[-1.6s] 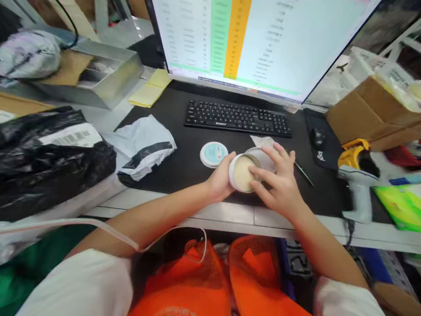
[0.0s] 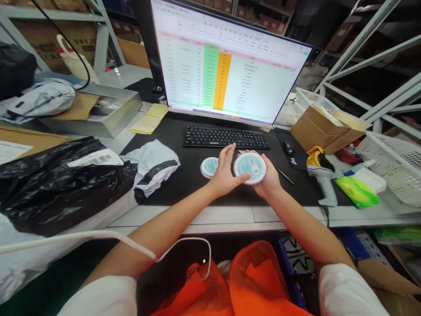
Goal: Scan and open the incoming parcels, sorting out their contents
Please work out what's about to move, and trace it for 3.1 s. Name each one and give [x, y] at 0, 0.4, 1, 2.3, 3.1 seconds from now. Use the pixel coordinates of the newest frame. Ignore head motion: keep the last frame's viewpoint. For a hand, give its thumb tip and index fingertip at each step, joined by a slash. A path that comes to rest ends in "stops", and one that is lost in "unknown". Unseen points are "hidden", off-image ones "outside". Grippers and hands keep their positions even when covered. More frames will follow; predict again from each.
white round jar with teal label: [250, 168] [238, 165] [238, 167] [218, 165] [216, 165]
gray barcode scanner: [325, 183] [324, 183] [332, 190] [318, 185] [318, 185]
left hand: [252, 176]/[243, 149] [241, 165]/[230, 155] [240, 173]/[242, 156] [220, 177]/[222, 156] [218, 178]/[220, 154]
right hand: [259, 152]/[242, 156] [319, 168]/[323, 173] [315, 198]/[319, 196] [245, 145]/[249, 144] [246, 147]/[247, 142]

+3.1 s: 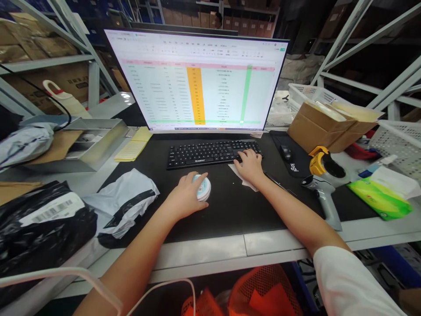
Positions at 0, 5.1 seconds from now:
left hand: [204, 203]/[206, 174] outside
right hand: [236, 160]/[238, 153] outside

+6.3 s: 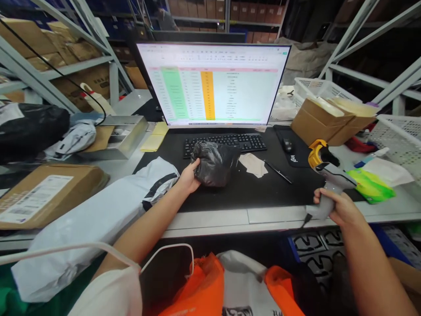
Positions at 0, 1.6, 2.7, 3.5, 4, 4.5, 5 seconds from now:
gray barcode scanner: [328, 193] [307, 180] [313, 180] stops
black plastic mailer bag: [216, 164] [207, 186] [211, 187] [213, 189] [210, 179] [213, 182] [215, 183]
thin black utility knife: [278, 172] [278, 172] hidden [278, 162] [246, 176] [229, 176] [269, 169]
left hand: [201, 158]/[204, 158] [180, 166]/[188, 156] [198, 201]/[204, 194] [214, 174]/[208, 175] [199, 168]/[200, 173] [205, 179]/[205, 184] [218, 172]/[209, 178]
right hand: [314, 188]/[316, 193] [302, 177]/[307, 181] [254, 155]/[257, 151] [283, 171]/[283, 169] [252, 182]/[249, 176] [240, 171]/[238, 165] [265, 171]/[263, 168]

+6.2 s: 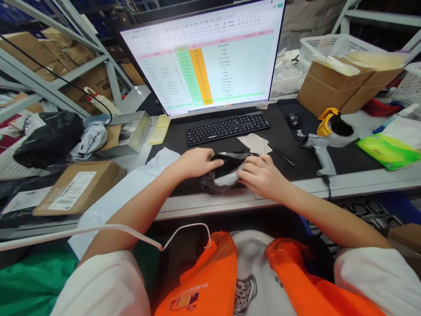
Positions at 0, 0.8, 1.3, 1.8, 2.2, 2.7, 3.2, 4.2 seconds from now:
black plastic mailer bag: [225, 173] [218, 171] [217, 176] [295, 169] [259, 171] [238, 187] [212, 196] [204, 172]
frosted translucent outer bag: hidden hidden [196, 144] [217, 181] [207, 171] [207, 171] [207, 171] [232, 156]
clear pouch with yellow item: hidden hidden hidden [217, 178] hidden hidden hidden [233, 157]
left hand: [219, 161]/[210, 164] [227, 178]/[219, 188] [178, 149]/[192, 148] [202, 159]/[205, 165] [240, 212]/[232, 162] [233, 186]/[237, 189] [205, 203]/[209, 186] [208, 148]/[206, 159]
right hand: [241, 178]/[244, 179] [243, 181]/[238, 178] [244, 175]/[248, 184] [323, 167]/[318, 169] [282, 167]/[278, 170] [240, 199]/[245, 167] [225, 209]/[220, 197] [235, 140]/[238, 136]

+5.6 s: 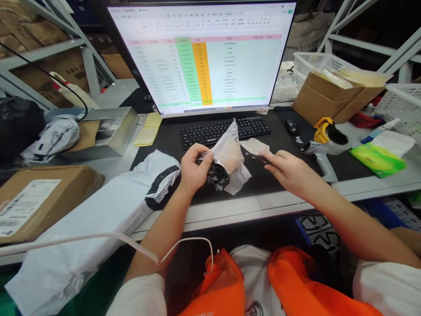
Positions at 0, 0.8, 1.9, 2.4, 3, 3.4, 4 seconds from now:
black plastic mailer bag: [216, 175] [214, 184] [218, 201] [216, 180] [222, 196] [220, 201] [207, 179]
thin black utility knife: [259, 158] [279, 146] [276, 163] [276, 163] [276, 163] [276, 163] hidden
frosted translucent outer bag: [232, 158] [232, 162] [231, 167] [234, 168] [240, 151] [255, 162] [256, 176]
clear pouch with yellow item: hidden hidden hidden hidden [249, 156] [273, 106] [220, 141]
left hand: [212, 152]/[210, 156] [221, 158]/[204, 169] [224, 167]/[220, 178] [212, 153]/[207, 164] [238, 180]/[235, 168] [234, 181]/[229, 186] [209, 154]/[210, 140]
right hand: [267, 164]/[260, 151] [284, 145]/[282, 140] [229, 180]/[231, 184] [252, 169]/[256, 176] [242, 150]/[245, 152] [305, 80]/[298, 95] [237, 122]/[234, 128]

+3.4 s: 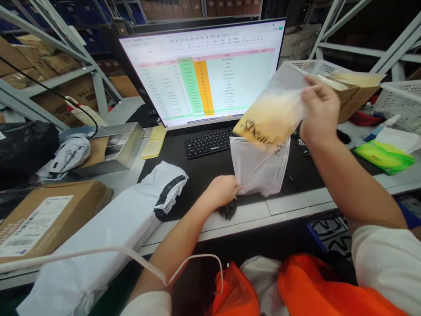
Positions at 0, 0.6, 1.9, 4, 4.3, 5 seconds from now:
black plastic mailer bag: [228, 209] [214, 186] hidden hidden hidden hidden
frosted translucent outer bag: [260, 167] [263, 180] hidden outside outside outside
clear pouch with yellow item: [273, 112] [227, 147] [234, 157] [210, 163] stops
left hand: [240, 187]/[235, 193] [215, 161]/[214, 148] [232, 158]/[230, 160] outside outside outside
right hand: [302, 87]/[295, 100] [240, 130]/[237, 136] unknown

